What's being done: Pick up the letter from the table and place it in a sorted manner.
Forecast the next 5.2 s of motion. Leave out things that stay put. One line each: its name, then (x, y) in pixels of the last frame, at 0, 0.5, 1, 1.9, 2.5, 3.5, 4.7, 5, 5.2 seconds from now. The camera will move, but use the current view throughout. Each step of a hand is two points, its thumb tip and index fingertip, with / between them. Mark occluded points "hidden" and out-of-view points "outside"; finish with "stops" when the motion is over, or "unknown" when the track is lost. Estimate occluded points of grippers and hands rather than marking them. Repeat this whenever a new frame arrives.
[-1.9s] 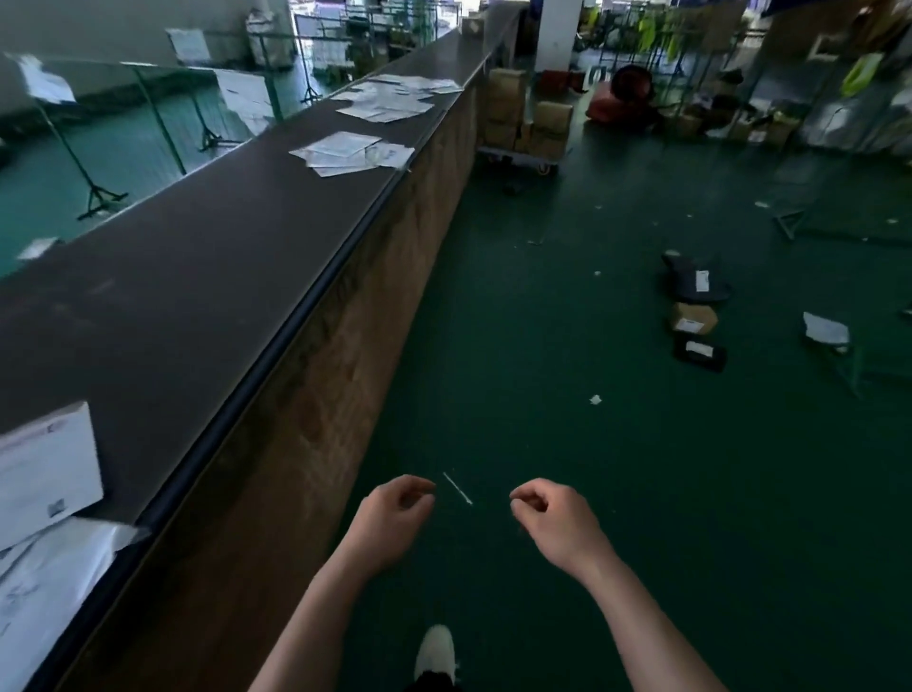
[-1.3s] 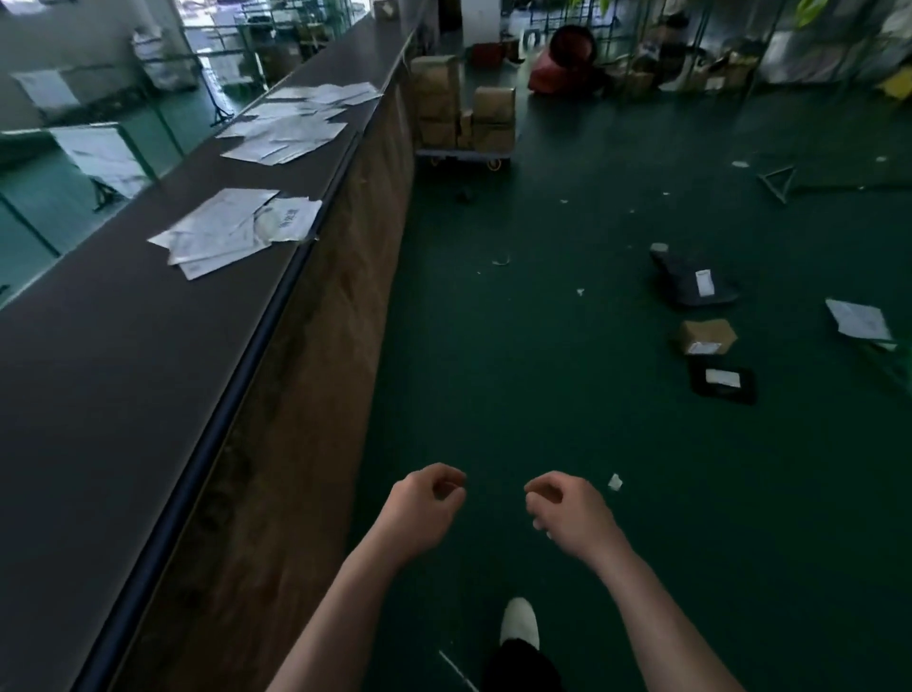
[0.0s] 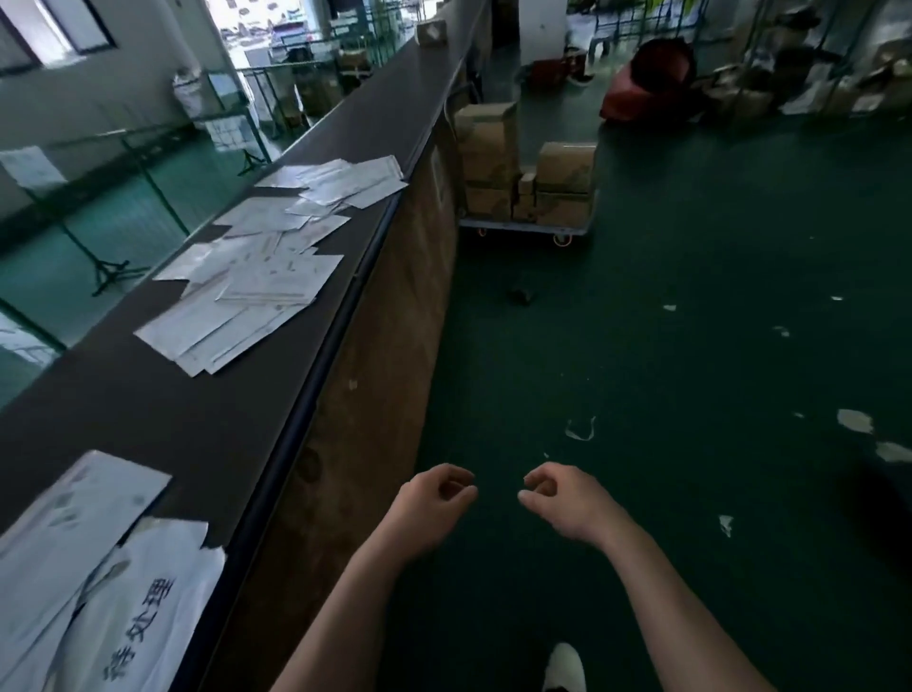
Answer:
white envelope marked with a looped 8: (281, 280) (281, 280) (281, 280) (291, 279) (302, 288) (258, 317) (295, 318) (306, 305) (318, 296)
plain white envelope marked D: (192, 317) (192, 317) (192, 317) (192, 317) (192, 317) (206, 304) (195, 260) (251, 297) (278, 310)
left hand: (475, 486)/(474, 477) (416, 301)/(420, 301) (377, 246)/(378, 243) (293, 266)/(278, 281) (289, 280)/(275, 299) (278, 308)/(272, 308) (290, 330)/(284, 329) (292, 314)/(286, 315) (295, 294)/(292, 297)
right hand: (517, 489)/(521, 478) (444, 309)/(445, 307) (407, 245)/(407, 247) (331, 241)/(330, 245) (325, 256)/(327, 257) (261, 272)/(263, 276) (236, 251)/(234, 249) (279, 259)/(274, 259) (299, 263)/(295, 266)

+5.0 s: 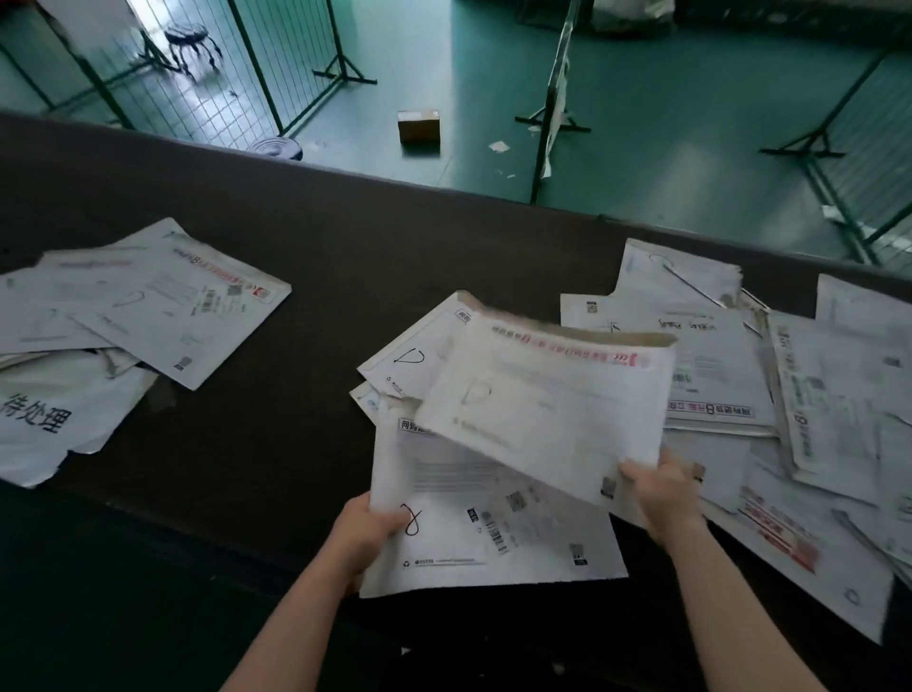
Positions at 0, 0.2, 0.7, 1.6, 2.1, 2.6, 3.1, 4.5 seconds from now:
white envelope marked with a looped 8: (492, 525) (494, 573) outside outside outside outside outside outside
plain white envelope marked D: (549, 404) (529, 451) (377, 506) outside (56, 266) (82, 257) hidden hidden
left hand: (405, 521)/(411, 508) (421, 540)/(420, 529) outside outside outside outside outside outside
right hand: (619, 460)/(620, 447) (623, 501)/(619, 488) (491, 554)/(487, 536) outside (26, 300)/(34, 293) (31, 300)/(64, 289) outside outside

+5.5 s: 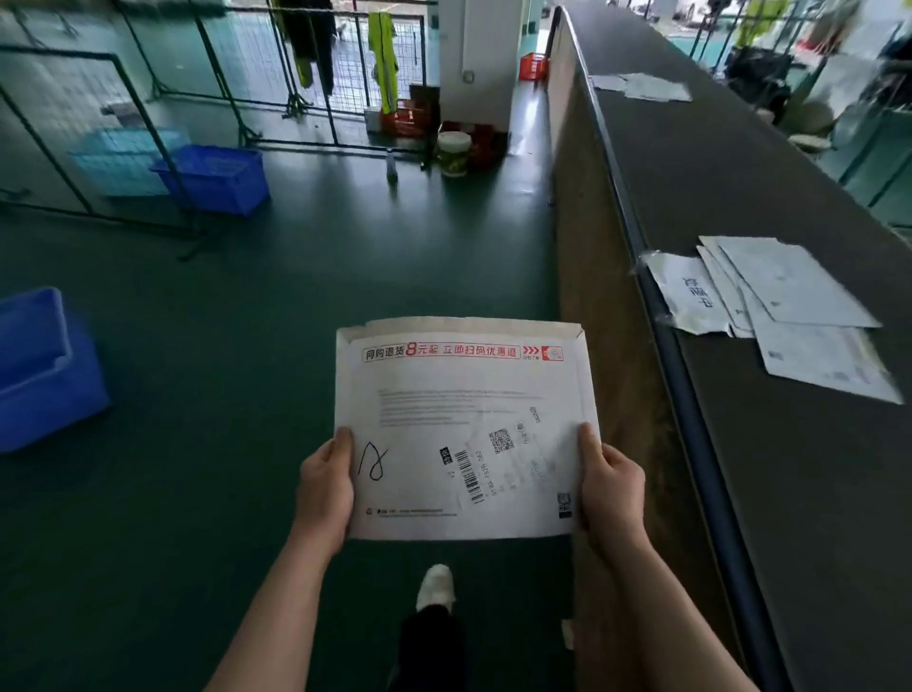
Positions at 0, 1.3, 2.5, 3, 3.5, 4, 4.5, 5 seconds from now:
white envelope marked with a looped 8: (463, 431) (498, 118) (527, 62) (570, 47) (628, 44) (661, 40) (658, 44) hidden
left hand: (347, 427)/(377, 452) (451, 119)/(460, 131) (498, 57)/(503, 65) (548, 36)/(548, 43) (595, 50)/(596, 51) (614, 55)/(615, 55) (632, 66)/(632, 67) (575, 75)/(575, 73)
right hand: (580, 424)/(562, 466) (539, 110)/(537, 125) (556, 59)/(554, 72) (587, 69)/(586, 70) (635, 62)/(635, 61) (656, 53)/(657, 56) (625, 73)/(623, 77) (563, 75)/(563, 77)

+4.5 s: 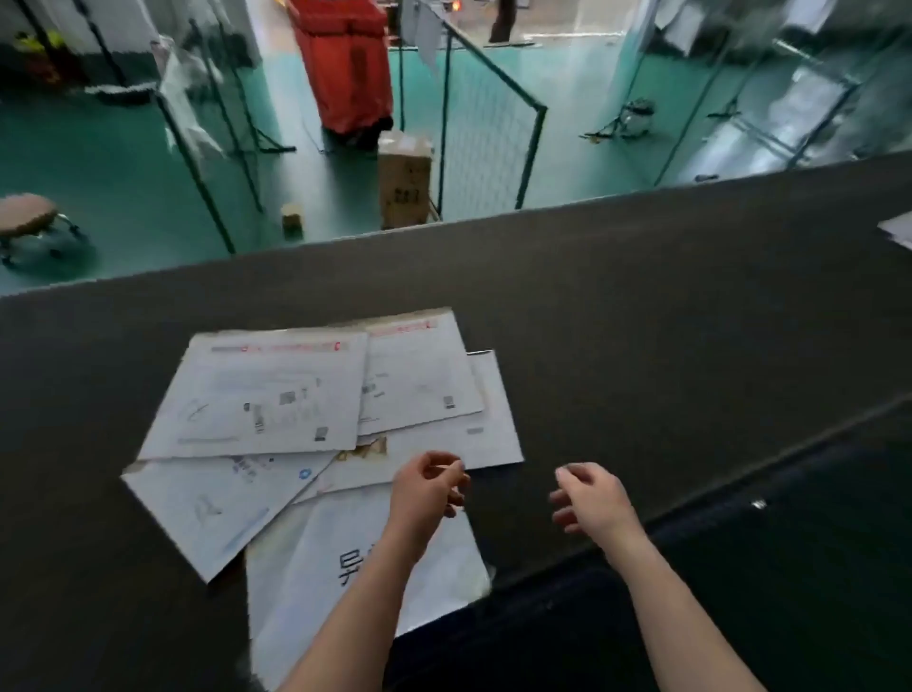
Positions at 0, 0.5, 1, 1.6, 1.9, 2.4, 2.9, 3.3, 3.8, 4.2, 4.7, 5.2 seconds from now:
left hand: (458, 463)/(459, 465) outside outside outside outside outside outside outside outside outside outside outside
right hand: (560, 471)/(558, 474) outside outside outside outside outside outside outside outside outside outside outside

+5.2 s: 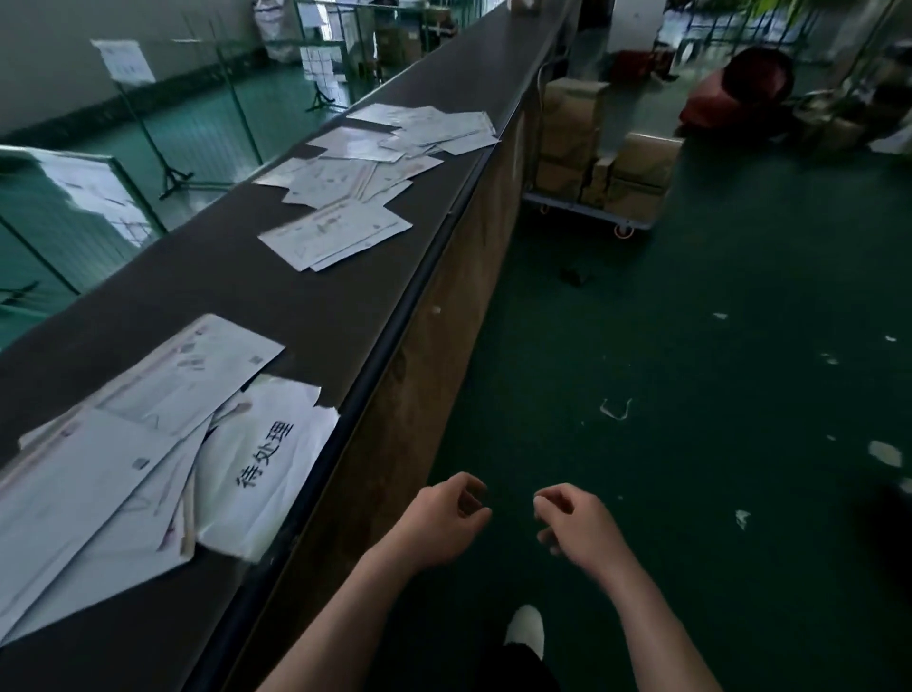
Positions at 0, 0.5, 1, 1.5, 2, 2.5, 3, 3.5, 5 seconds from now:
white envelope marked D with shipping label: (331, 233) (331, 233) (331, 233) (333, 233) (359, 233) (367, 236) (392, 203) (450, 170) (438, 184)
white envelope with blue logo: (363, 244) (363, 244) (363, 244) (366, 243) (380, 243) (385, 247) (411, 213) (473, 178) (472, 168)
left hand: (488, 508)/(486, 487) (461, 287)/(461, 282) (435, 208)/(433, 209) (417, 215)/(389, 217) (440, 224)/(416, 223) (414, 228)/(393, 231) (433, 205)/(414, 203) (475, 188)/(458, 186) (440, 169)/(426, 181)
right hand: (536, 500)/(531, 504) (488, 283)/(486, 287) (471, 202)/(468, 204) (457, 169)/(457, 171) (432, 200)/(432, 204) (408, 209)/(413, 211) (428, 172)/(432, 173) (486, 144)/(482, 146) (456, 144)/(453, 143)

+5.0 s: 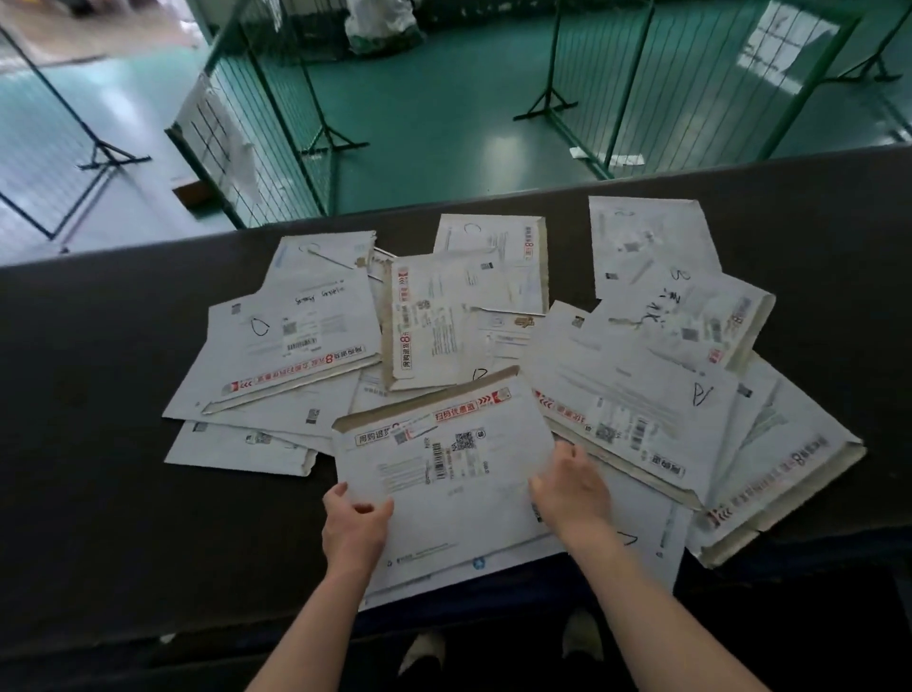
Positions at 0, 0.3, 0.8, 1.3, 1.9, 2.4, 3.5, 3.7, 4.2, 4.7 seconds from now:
white envelope marked D with shipping label: (449, 478) (485, 477) (480, 484) (512, 371) (494, 468) (450, 468) (407, 501) (393, 515) (336, 492) (275, 527)
white envelope with blue logo: (470, 566) (507, 560) (505, 568) (477, 486) (528, 460) (567, 440) (528, 499) hidden hidden hidden
white envelope marked A with barcode: (630, 399) (630, 399) (630, 399) (630, 399) (630, 399) (640, 393) (584, 363) (494, 436) (486, 481) (436, 467)
left hand: (389, 498)/(343, 485) (416, 514)/(379, 509) (400, 559)/(371, 570) (397, 500)/(363, 512) (479, 505)/(468, 495) (451, 503)/(434, 499) (397, 531)/(386, 521) (378, 513)/(408, 502) (405, 526)/(402, 508) (346, 524)/(355, 508)
right hand: (540, 475)/(554, 461) (561, 466)/(572, 442) (562, 462)/(572, 451) (590, 399)/(609, 401) (624, 479)/(644, 429) (616, 479)/(631, 451) (545, 390)/(552, 400) (442, 466)/(454, 480) (519, 459)/(541, 436) (474, 422)/(473, 400)

